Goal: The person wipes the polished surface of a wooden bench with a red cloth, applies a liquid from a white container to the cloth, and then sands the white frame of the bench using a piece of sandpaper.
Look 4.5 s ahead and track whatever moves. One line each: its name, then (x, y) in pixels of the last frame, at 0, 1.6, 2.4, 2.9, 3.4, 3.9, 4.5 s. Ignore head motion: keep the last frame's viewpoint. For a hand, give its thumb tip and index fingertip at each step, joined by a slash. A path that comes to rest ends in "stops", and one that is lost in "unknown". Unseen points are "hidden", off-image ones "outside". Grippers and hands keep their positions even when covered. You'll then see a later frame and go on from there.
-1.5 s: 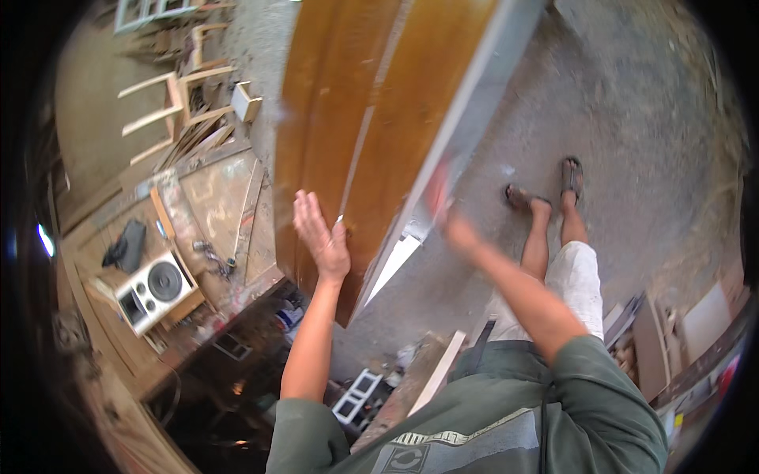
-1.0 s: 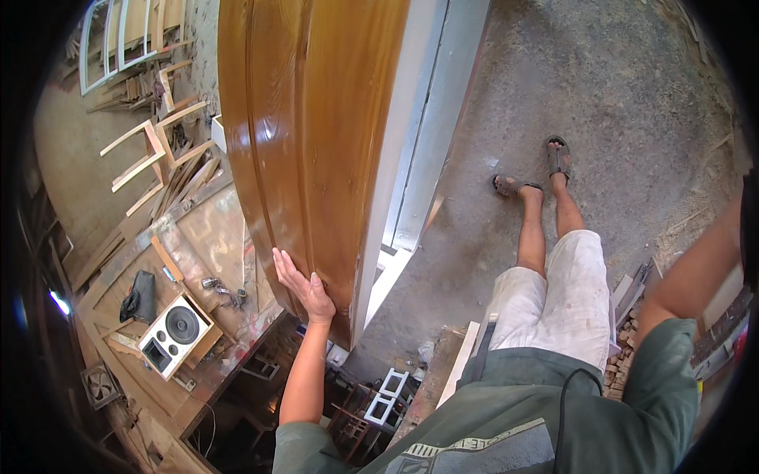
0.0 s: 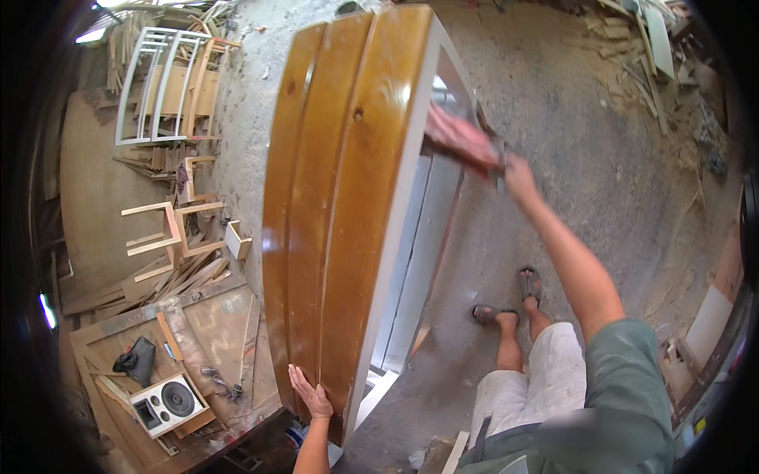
red and grey cloth: (463, 140) (515, 1) (464, 47) hidden (415, 28) outside outside
left hand: (321, 385)/(296, 368) (352, 73)/(309, 78) (358, 74)/(319, 75) (357, 61)/(320, 68) (364, 55)/(322, 59) (318, 75)/(299, 106) outside
right hand: (502, 164)/(491, 158) outside (507, 18)/(496, 22) unknown

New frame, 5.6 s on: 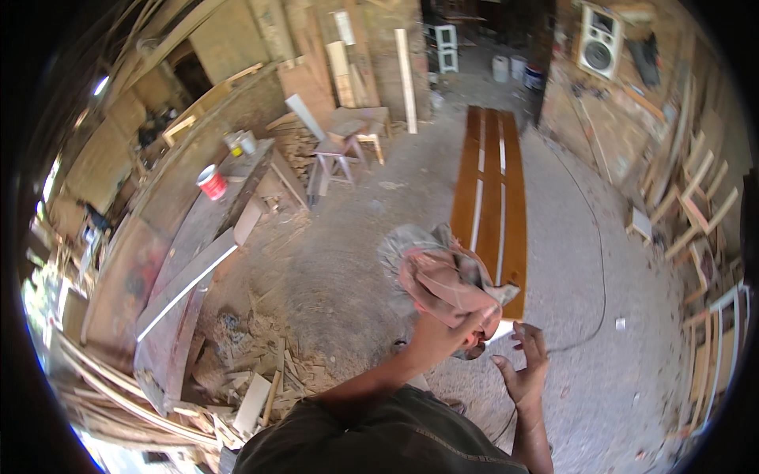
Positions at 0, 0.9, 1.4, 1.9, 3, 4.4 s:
red and grey cloth: (445, 282) (350, 222) (363, 168) (365, 116) (437, 62) (495, 37)
left hand: (485, 313)/(485, 304) (345, 212)/(349, 229) (353, 166)/(356, 171) (361, 109)/(366, 110) (436, 60)/(435, 63) (491, 35)/(491, 34)
right hand: (489, 358)/(516, 325) (374, 194)/(367, 200) (451, 163)/(470, 154) (459, 133)/(475, 125) (435, 63)/(440, 68) (495, 37)/(498, 38)

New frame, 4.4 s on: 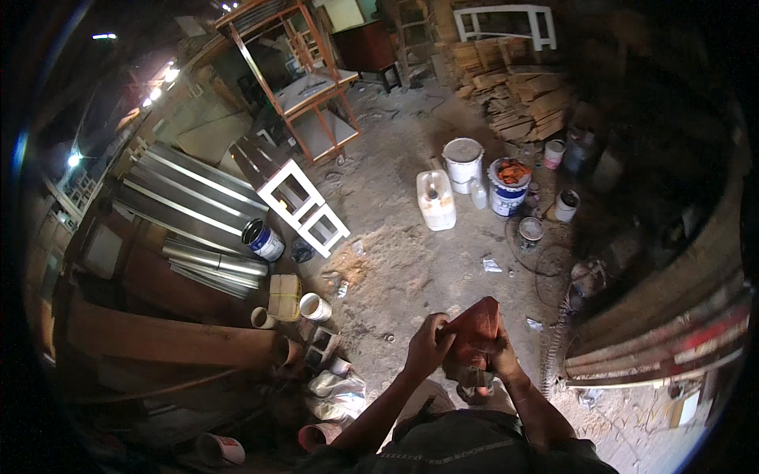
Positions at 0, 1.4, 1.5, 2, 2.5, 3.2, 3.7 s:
red and grey cloth: (473, 344) (438, 230) (436, 228) (439, 225) (441, 226) (440, 221) (451, 214)
black screw cap: (434, 194) (436, 192) (434, 191) (435, 191) (436, 190) (434, 187) (438, 173)
left hand: (453, 332)/(448, 318) (435, 201)/(437, 196) (436, 195)/(433, 193) (436, 203)/(435, 196) (438, 202)/(432, 198) (436, 201)/(431, 189) (439, 169)/(438, 177)
right hand: (474, 340)/(480, 311) (438, 227)/(448, 223) (436, 224)/(447, 220) (440, 221)/(449, 217) (441, 224)/(449, 218) (437, 220)/(444, 211) (431, 205)/(433, 201)

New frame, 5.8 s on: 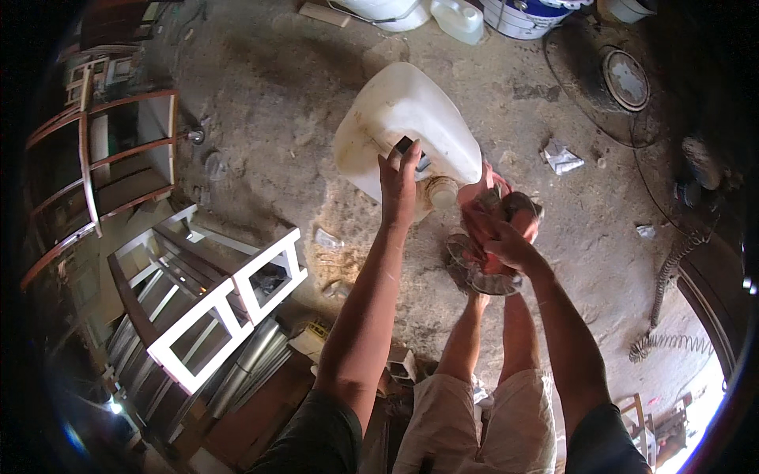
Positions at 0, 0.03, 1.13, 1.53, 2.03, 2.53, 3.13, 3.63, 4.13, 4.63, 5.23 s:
red and grey cloth: (496, 228) (493, 228) (595, 333) (586, 457) outside outside outside outside outside outside outside
white plastic jerrycan: (407, 133) (405, 131) (381, 104) stops
black screw cap: (406, 148) (402, 141) (384, 130) (404, 147) hidden hidden hidden hidden hidden hidden hidden
left hand: (416, 144)/(407, 139) (411, 138)/(401, 133) (385, 142)/(377, 123) (496, 237)/(461, 176) outside/(586, 466) outside/(594, 465) outside/(620, 466) (602, 461)/(606, 451) (610, 464)/(612, 457) outside/(596, 470) outside
right hand: (483, 246)/(472, 214) (489, 247)/(477, 213) (596, 359)/(606, 322) (581, 473)/(602, 450) outside outside outside outside outside outside outside

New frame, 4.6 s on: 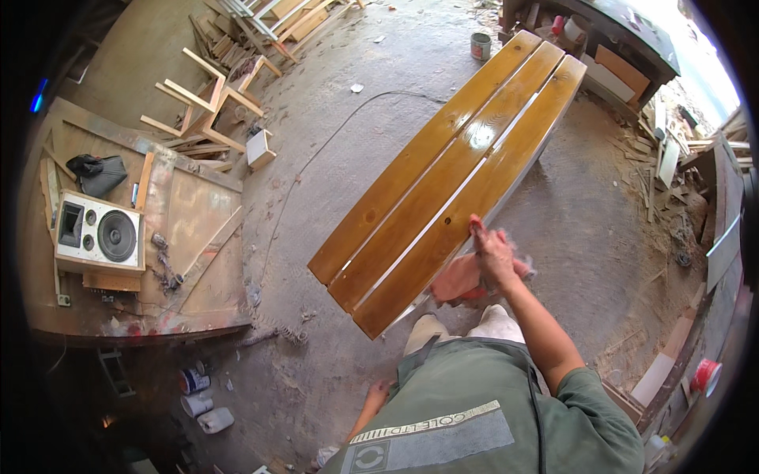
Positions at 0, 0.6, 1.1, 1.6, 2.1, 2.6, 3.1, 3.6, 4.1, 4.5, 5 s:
red and grey cloth: (474, 270) (500, 266) (515, 228) (481, 255) (455, 292) (465, 301) (422, 336) (448, 332) (394, 341) (451, 310) (555, 191)
left hand: (392, 383)/(390, 378) (389, 357)/(381, 349) (392, 368)/(384, 358) (384, 388)/(371, 372) (380, 395)/(369, 377) (380, 397)/(366, 387) (396, 391)/(387, 385) (404, 383)/(403, 383) (381, 386)/(382, 385) (404, 383)/(404, 382) (436, 352)/(433, 351)
right hand: (482, 250)/(473, 224) (467, 278)/(446, 261) (507, 207)/(505, 180) (478, 235)/(477, 213) (416, 311)/(402, 301) (426, 318)/(409, 297) (440, 335)/(421, 320) (462, 323)/(451, 290) (395, 356)/(376, 338) (453, 291)/(430, 266) (528, 189)/(517, 162)

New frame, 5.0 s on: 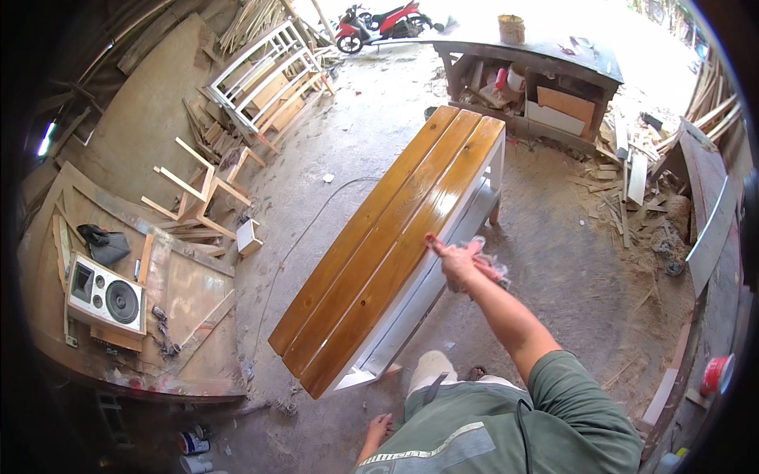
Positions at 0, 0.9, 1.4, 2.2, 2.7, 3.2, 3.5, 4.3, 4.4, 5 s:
red and grey cloth: (477, 261) (514, 172) (545, 146) (553, 118) (586, 95) (624, 137) (650, 145) (686, 197) (688, 195) (683, 174)
left hand: (390, 415)/(390, 415) (440, 327)/(433, 323) (517, 276)/(505, 283) (512, 212)/(503, 217) (575, 134)/(575, 116) (619, 145)/(623, 151) (643, 158)/(644, 155) (693, 181)/(694, 191) (695, 182)/(695, 193) (697, 167)/(697, 178)
right hand: (447, 265)/(434, 242) (508, 159)/(497, 142) (554, 155)/(549, 136) (561, 118)/(555, 108) (591, 73)/(586, 61) (626, 116)/(630, 98) (665, 147)/(671, 127) (687, 203)/(694, 186) (687, 199)/(694, 183) (689, 193)/(700, 173)

